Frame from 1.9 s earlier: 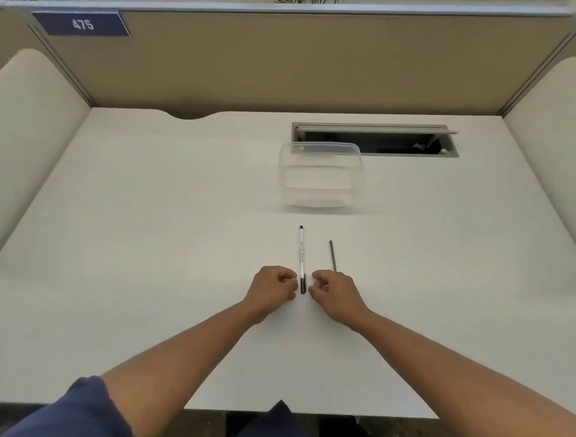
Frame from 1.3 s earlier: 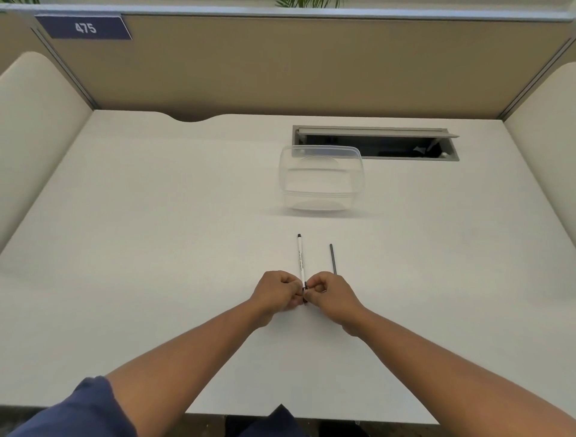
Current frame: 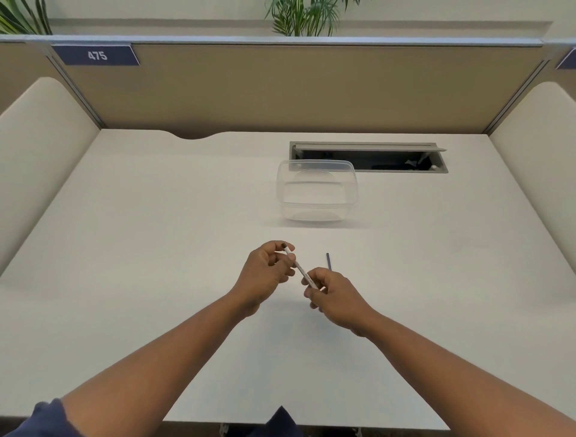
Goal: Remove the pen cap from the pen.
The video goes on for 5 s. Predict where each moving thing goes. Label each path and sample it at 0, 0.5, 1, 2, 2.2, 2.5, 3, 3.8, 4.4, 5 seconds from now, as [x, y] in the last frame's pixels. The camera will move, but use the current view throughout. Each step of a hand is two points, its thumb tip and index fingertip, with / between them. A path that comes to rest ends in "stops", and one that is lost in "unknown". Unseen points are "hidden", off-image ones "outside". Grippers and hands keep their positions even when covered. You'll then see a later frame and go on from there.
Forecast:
white pen barrel with black cap: [304, 274] [307, 275] [309, 277] [323, 283] [327, 284] [328, 289] [336, 289] [339, 296] [316, 295] [283, 276]
left hand: [292, 257]/[292, 251] [288, 267]/[295, 270] [287, 276]/[293, 288] [290, 283]/[278, 294] [292, 285]/[279, 295] [297, 286]/[282, 296] [300, 288]/[289, 295] [301, 289]/[290, 298] [310, 266]/[312, 266] [313, 274]/[326, 269]
right hand: [310, 290]/[304, 287] [312, 278]/[318, 292] [311, 275]/[314, 282] [306, 283]/[320, 293] [302, 283]/[321, 296] [302, 285]/[320, 297] [306, 285]/[318, 299] [309, 289]/[317, 302] [310, 275]/[299, 281] [325, 256]/[323, 279]

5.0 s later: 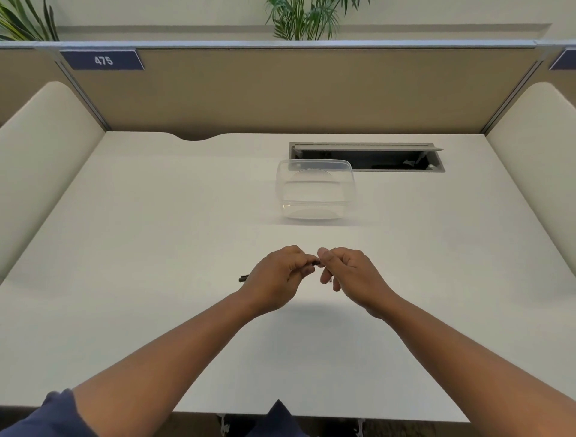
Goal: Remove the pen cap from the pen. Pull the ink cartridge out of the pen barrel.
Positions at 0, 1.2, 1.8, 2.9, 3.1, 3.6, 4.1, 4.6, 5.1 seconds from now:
short black pen end cap: hidden hidden hidden hidden hidden hidden [323, 274] [323, 277] [347, 266]
left hand: [310, 268]/[322, 263] [310, 272]/[311, 272] [311, 272]/[311, 273] [314, 273]/[317, 272] [313, 275]/[317, 274] [313, 277]/[317, 278] [310, 274]/[321, 275] [311, 275]/[319, 276] [307, 270]/[314, 268]
right hand: [321, 249]/[319, 272] [319, 273]/[319, 275] [318, 275]/[319, 277] [320, 275]/[321, 276] [322, 275]/[324, 279] [321, 278]/[322, 282] [327, 276]/[326, 280] [325, 280]/[324, 283] [356, 276]/[351, 278]

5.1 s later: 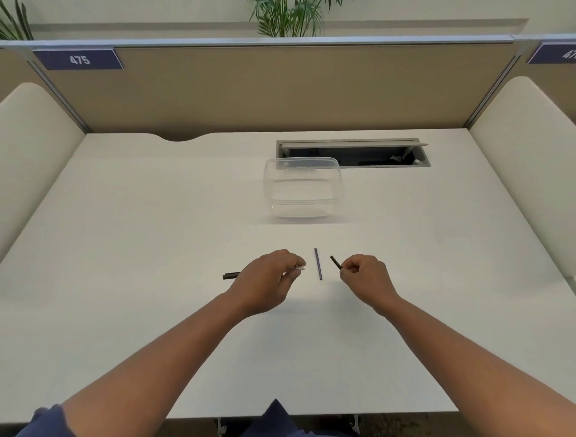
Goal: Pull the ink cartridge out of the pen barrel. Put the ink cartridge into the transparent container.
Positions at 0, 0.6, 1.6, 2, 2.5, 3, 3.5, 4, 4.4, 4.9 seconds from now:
white pen barrel with black cap: [265, 272] [263, 266] [282, 264] [306, 258] [323, 247] [317, 242] [310, 247] [312, 250] [309, 247] [282, 235]
left hand: [296, 269]/[303, 267] [292, 263]/[299, 261] [288, 233]/[292, 231] [282, 243]/[283, 243] [292, 272]/[290, 266] [265, 296]/[277, 244] [264, 296]/[276, 244] [266, 295]/[275, 247] [308, 268]/[307, 262] [297, 255]/[297, 254]
right hand: [346, 273]/[341, 275] [341, 268]/[346, 271] [303, 272]/[305, 260] [301, 273]/[302, 251] [316, 247]/[316, 246] [314, 246]/[314, 245] [309, 252]/[310, 255] [309, 254]/[310, 253] [305, 250]/[311, 254] [312, 261]/[307, 251]

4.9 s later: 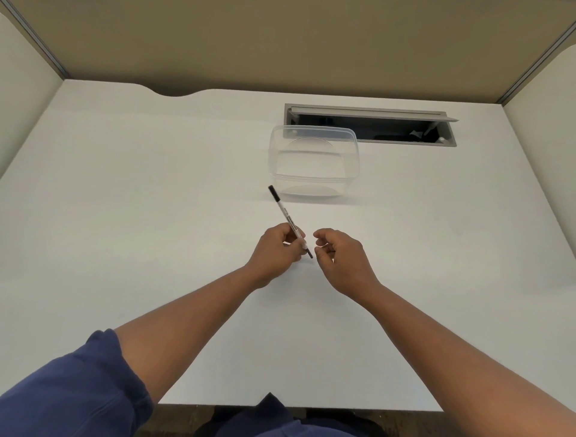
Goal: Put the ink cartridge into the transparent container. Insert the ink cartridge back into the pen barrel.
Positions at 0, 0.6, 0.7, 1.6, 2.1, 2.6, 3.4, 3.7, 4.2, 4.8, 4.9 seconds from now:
white pen barrel with black cap: [288, 217] [284, 221] [285, 225] [261, 243] [262, 248] [262, 229] [266, 226] [266, 226] [263, 231] [265, 252] [264, 255]
dark ink cartridge: [309, 253] hidden hidden [324, 256] [322, 224] [317, 156] [306, 173] stops
left hand: [303, 241]/[303, 239] [307, 244]/[298, 254] [303, 248]/[285, 255] [282, 245]/[287, 245] [277, 248]/[283, 251] [279, 225]/[285, 226] [283, 223]/[292, 220] [283, 224]/[291, 221] [282, 230]/[288, 229] [286, 252]/[294, 247] [286, 254]/[294, 249]
right hand: [320, 249]/[315, 237] [314, 251]/[321, 262] [316, 251]/[324, 262] [334, 259]/[328, 260] [328, 227]/[323, 227] [326, 156]/[319, 159] [318, 168]/[310, 167] [318, 159]/[310, 158] [327, 202]/[320, 202] [334, 256]/[331, 259] [339, 260]/[333, 262]

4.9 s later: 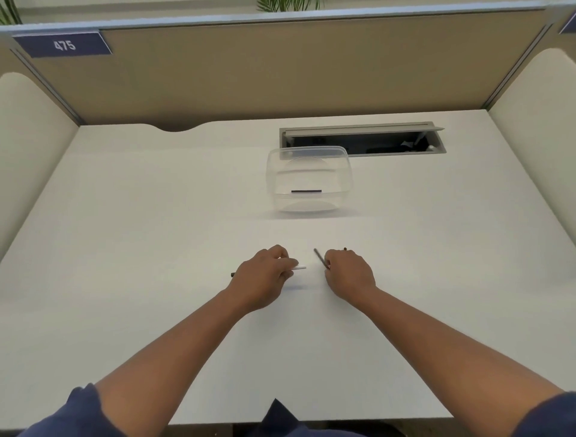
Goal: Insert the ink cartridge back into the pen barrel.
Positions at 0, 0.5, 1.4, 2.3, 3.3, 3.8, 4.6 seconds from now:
white pen barrel with black cap: [267, 271] [270, 269] [277, 273] [276, 267] stops
short black pen end cap: [346, 250] hidden hidden [345, 256] [324, 243] [316, 243] hidden
blue-gray ink cartridge: [323, 260] [326, 254] [322, 240] hidden hidden hidden hidden
left hand: [289, 269]/[296, 263] [289, 265]/[296, 262] [297, 266]/[301, 272] [294, 258]/[301, 255] [296, 258]/[304, 254] [295, 255]/[305, 252] [300, 262]/[314, 255]
right hand: [341, 270]/[335, 273] [327, 267]/[326, 264] [315, 252]/[314, 251] [349, 263]/[347, 254] [331, 252]/[335, 249] [325, 246]/[323, 246] [322, 256]/[317, 261]

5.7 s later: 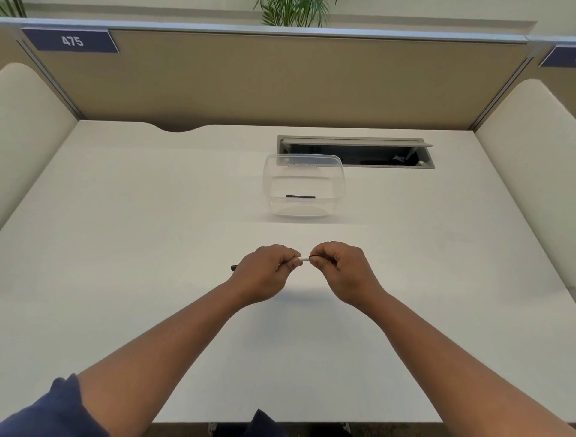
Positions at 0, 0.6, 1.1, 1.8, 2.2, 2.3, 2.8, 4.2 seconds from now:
white pen barrel with black cap: [271, 263] [269, 267] [272, 262] [272, 262] [275, 262] [277, 262] [296, 254] [302, 262]
left hand: [297, 257]/[299, 265] [296, 260]/[299, 271] [298, 257]/[300, 266] [300, 261]/[299, 267] [303, 262]/[299, 270] [300, 262]/[295, 267] [267, 254]/[273, 259] [274, 264]/[280, 260]
right hand: [315, 259]/[312, 263] [316, 261]/[312, 261] [316, 260]/[314, 266] [315, 268]/[314, 273] [314, 267]/[313, 268] [316, 266]/[315, 267] [330, 258]/[330, 255] [329, 265]/[326, 263]

